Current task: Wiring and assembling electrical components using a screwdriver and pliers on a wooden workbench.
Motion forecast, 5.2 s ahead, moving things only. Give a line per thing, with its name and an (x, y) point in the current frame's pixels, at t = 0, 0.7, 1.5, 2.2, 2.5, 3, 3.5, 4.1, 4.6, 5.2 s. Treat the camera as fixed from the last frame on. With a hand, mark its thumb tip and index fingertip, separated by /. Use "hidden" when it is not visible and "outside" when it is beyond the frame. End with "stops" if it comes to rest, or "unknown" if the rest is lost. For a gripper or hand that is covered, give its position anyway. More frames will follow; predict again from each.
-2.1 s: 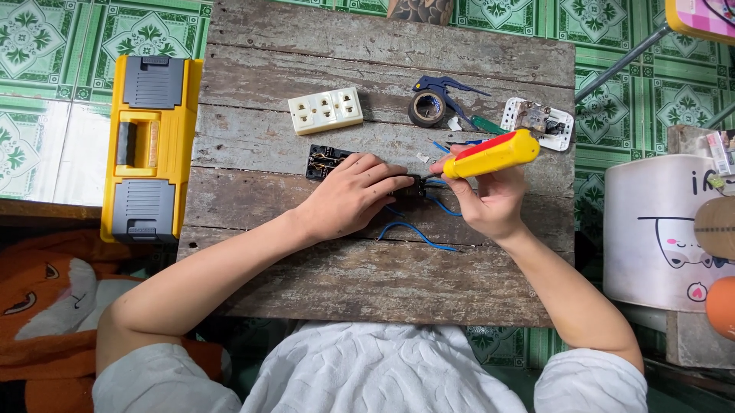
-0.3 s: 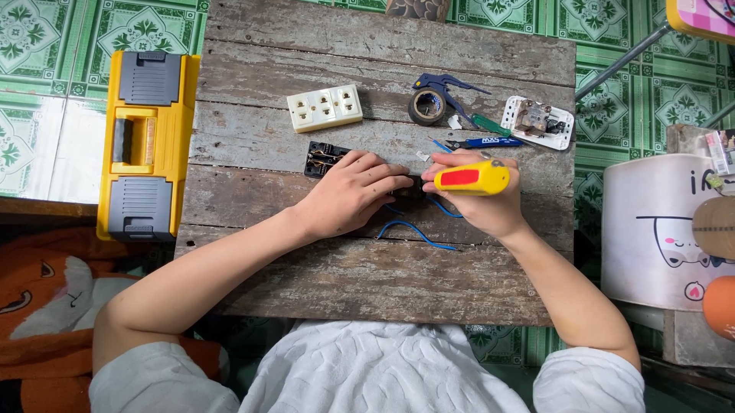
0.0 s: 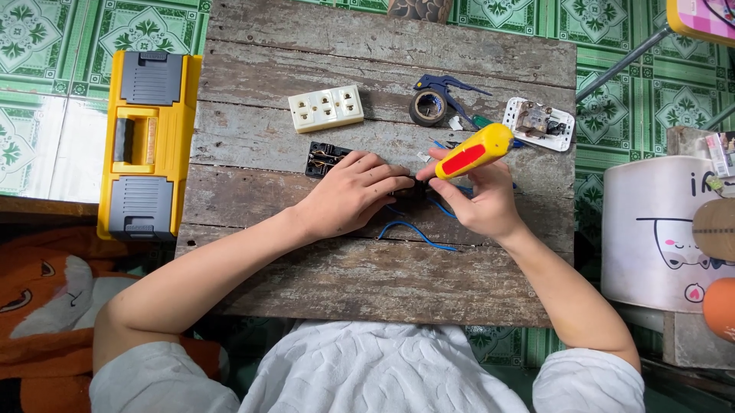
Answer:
yellow and red screwdriver: (471, 154) (461, 186) (463, 140) (482, 167) (487, 156) (484, 150) (481, 153) (469, 145) (518, 141) (446, 142)
left hand: (397, 197)/(409, 182) (398, 196)/(410, 179) (398, 195)/(411, 180) (398, 196)/(411, 179) (397, 195)/(410, 179) (397, 196)/(410, 179) (398, 196)/(409, 178) (398, 196)/(408, 180) (395, 194)/(410, 167) (388, 180)/(394, 157)
right hand: (434, 176)/(430, 160) (420, 188)/(426, 169) (432, 175)/(429, 160) (427, 181)/(436, 156) (433, 174)/(434, 147) (431, 174)/(440, 146) (432, 176)/(439, 152) (432, 175)/(435, 164) (445, 166)/(451, 146) (441, 170)/(458, 156)

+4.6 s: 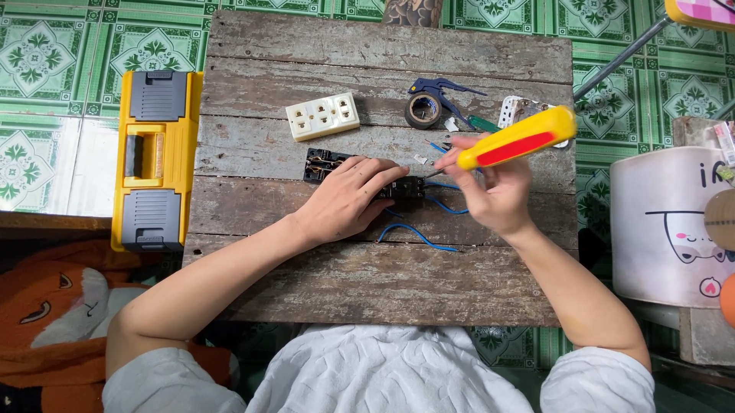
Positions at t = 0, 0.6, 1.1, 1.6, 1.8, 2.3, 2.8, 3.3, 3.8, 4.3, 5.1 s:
yellow and red screwdriver: (511, 140) (441, 144) (417, 182) (439, 150) (438, 137) (428, 146) stops
black socket base with brass contacts: (328, 165) (321, 163) (314, 162) (313, 160) (358, 173) (356, 168) (360, 171) stops
small black breaker with blue wires: (405, 187) (404, 180) (399, 168) (400, 173) (400, 173) (400, 173) (400, 173) (406, 172) stops
left hand: (394, 197)/(407, 171) (387, 184)/(391, 162) (374, 181)/(387, 158) (382, 181)/(385, 151) (378, 184)/(378, 146) (364, 181)/(370, 147) (362, 180)/(367, 155) (374, 186)/(375, 161) (379, 185)/(378, 162) (378, 183)/(378, 162) (356, 191)/(364, 162)
right hand: (441, 167)/(445, 148) (438, 172)/(455, 158) (439, 196)/(437, 173) (439, 175)/(443, 157) (453, 153)/(457, 135) (447, 159)/(450, 143) (416, 187)/(412, 161) (427, 182)/(420, 157) (423, 183)/(417, 158) (423, 184)/(417, 160) (448, 197)/(431, 195)

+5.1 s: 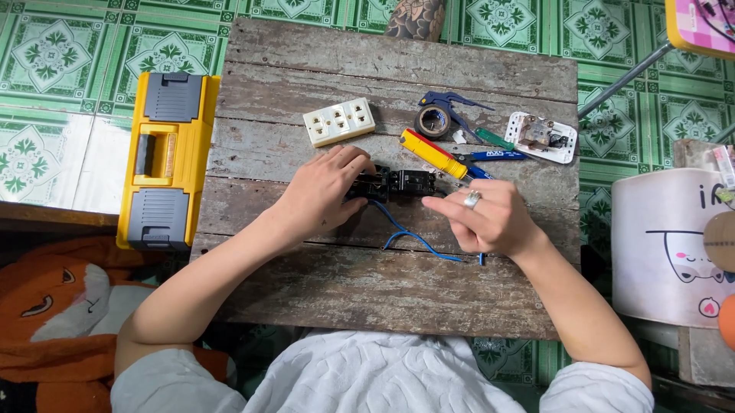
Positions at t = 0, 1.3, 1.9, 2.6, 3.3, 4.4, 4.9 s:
black socket base with brass contacts: (365, 185) (353, 170) (367, 176) (365, 179) (367, 177) (365, 181) (365, 168)
short blue wire: (389, 216) (415, 194) (417, 178) (418, 175) (422, 173) (417, 156) (428, 155)
left hand: (360, 199)/(369, 171) (387, 193)/(393, 189) (383, 186)/(379, 186) (381, 184)/(383, 181) (382, 183)/(384, 178) (362, 206)/(366, 159) (354, 194)/(364, 147)
right hand: (450, 207)/(433, 204) (429, 200)/(424, 195) (437, 192)/(434, 189) (435, 197)/(432, 193) (430, 197)/(438, 202) (438, 195)/(422, 182) (470, 173)/(448, 165)

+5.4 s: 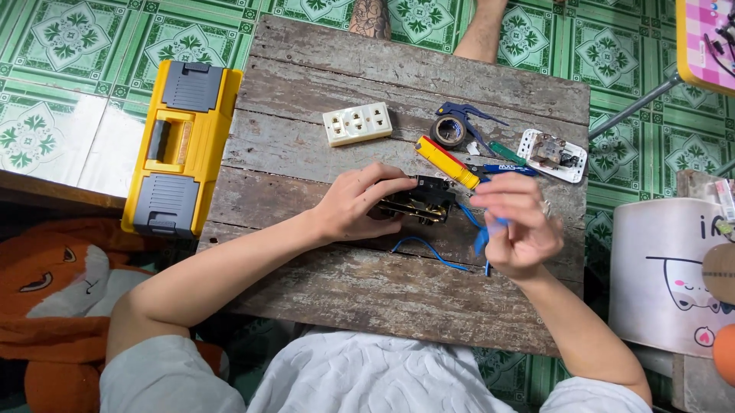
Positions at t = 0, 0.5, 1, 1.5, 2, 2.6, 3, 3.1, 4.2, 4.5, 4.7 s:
black socket base with brass contacts: (411, 204) (415, 218) (412, 223) (418, 226) (426, 225) (422, 225) (422, 247) (423, 247) (414, 213) (411, 218) (415, 221)
short blue wire: (485, 235) (446, 253) (450, 237) (442, 228) (423, 214) (411, 209) (422, 227) (424, 228) (422, 208) (417, 214) (420, 221)
left hand: (402, 206)/(415, 179) (408, 219)/(422, 197) (409, 230)/(417, 208) (414, 240)/(414, 207) (417, 246)/(413, 195) (409, 241)/(411, 194) (409, 249)/(427, 216) (411, 248)/(430, 222) (404, 201)/(411, 160) (410, 217)/(425, 168) (414, 227)/(433, 175)
right hand: (488, 203)/(489, 203) (439, 221)/(439, 227) (438, 214)/(442, 219) (437, 212)/(436, 211) (463, 209)/(437, 194) (430, 236)/(435, 227) (428, 223)/(430, 229) (427, 221)/(428, 228) (447, 196)/(441, 204) (455, 192)/(445, 201) (455, 189)/(446, 198)

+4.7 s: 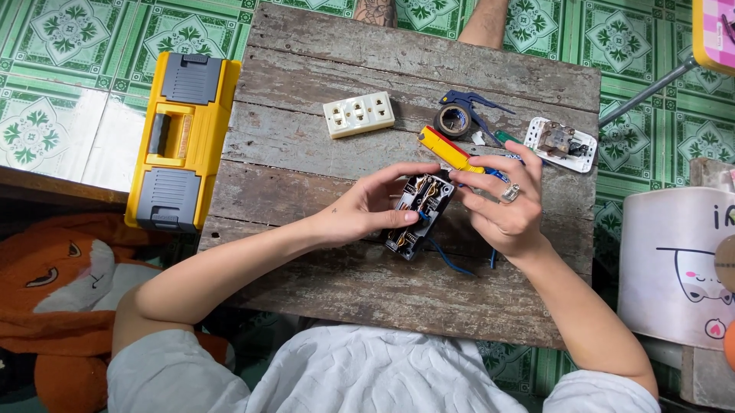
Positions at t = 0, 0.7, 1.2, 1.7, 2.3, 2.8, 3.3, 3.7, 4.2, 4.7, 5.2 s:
yellow and red screwdriver: (449, 150) (449, 150) (449, 150) (449, 150) (449, 150) (449, 150) (449, 150) (449, 150) (457, 153) (551, 98) (548, 119)
black socket base with brass contacts: (417, 216) (411, 207) (410, 208) (395, 196) (372, 146) (373, 147) (373, 147) (373, 146) (373, 147) (376, 148) (384, 155)
short blue wire: (423, 215) (413, 213) (410, 212) (435, 192) (409, 92) (412, 95) (408, 96) (409, 96) (411, 95) (414, 101) (425, 116)
left hand: (416, 222)/(435, 168) (414, 227)/(428, 166) (414, 223)/(430, 169) (399, 204)/(416, 150) (381, 154)/(370, 103) (384, 156)/(373, 108) (384, 155)/(373, 109) (383, 156)/(372, 110) (382, 155)/(373, 110) (384, 157)/(375, 110) (390, 164)/(385, 102)
right hand: (459, 182)/(449, 191) (442, 199)/(443, 203) (442, 197)/(441, 200) (451, 188)/(452, 173) (495, 160)/(487, 166) (484, 176)/(477, 175) (480, 182)/(484, 183) (507, 181)/(507, 182) (497, 176)/(501, 178) (515, 154)/(526, 137) (506, 163)/(511, 154)

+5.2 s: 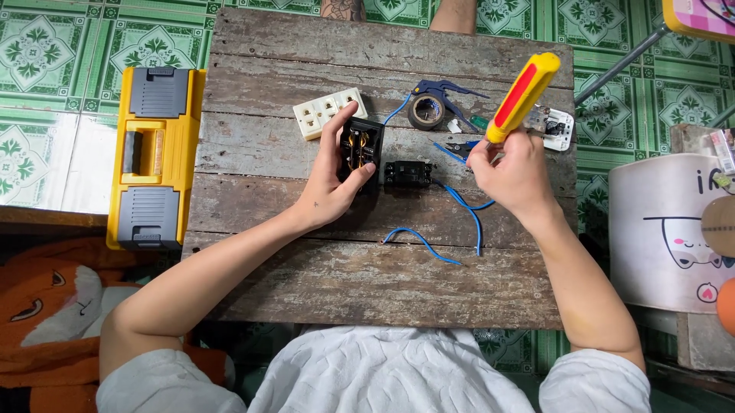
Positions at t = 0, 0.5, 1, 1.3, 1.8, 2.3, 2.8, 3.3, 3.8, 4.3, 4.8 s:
yellow and red screwdriver: (520, 101) (570, 101) (616, 135) (597, 149) (577, 151) (564, 154) (525, 151) (491, 146) (482, 137) (477, 141) (471, 141)
black socket base with brass contacts: (359, 154) (369, 160) (400, 259) (399, 264) (403, 262) (404, 257) (406, 266) stops
short blue wire: (396, 110) (411, 115) (449, 249) (456, 268) (458, 261) (456, 252) (454, 269) (448, 278) (449, 280) (449, 276) (451, 272)
left hand: (367, 162)/(353, 100) (377, 178)/(371, 113) (386, 269)/(439, 226) (391, 279)/(444, 237) (393, 277)/(447, 233) (389, 270)/(443, 232) (385, 280)/(446, 244) (383, 285)/(445, 251) (381, 284)/(444, 250) stops
right hand: (486, 149)/(490, 139) (496, 151)/(503, 140) (507, 171)/(528, 162) (491, 193)/(512, 182) (480, 201)/(496, 190) (469, 205)/(488, 194) (464, 208)/(471, 188) (444, 211)/(430, 172) (444, 202)/(436, 157) (438, 208)/(437, 174) (435, 212)/(438, 173)

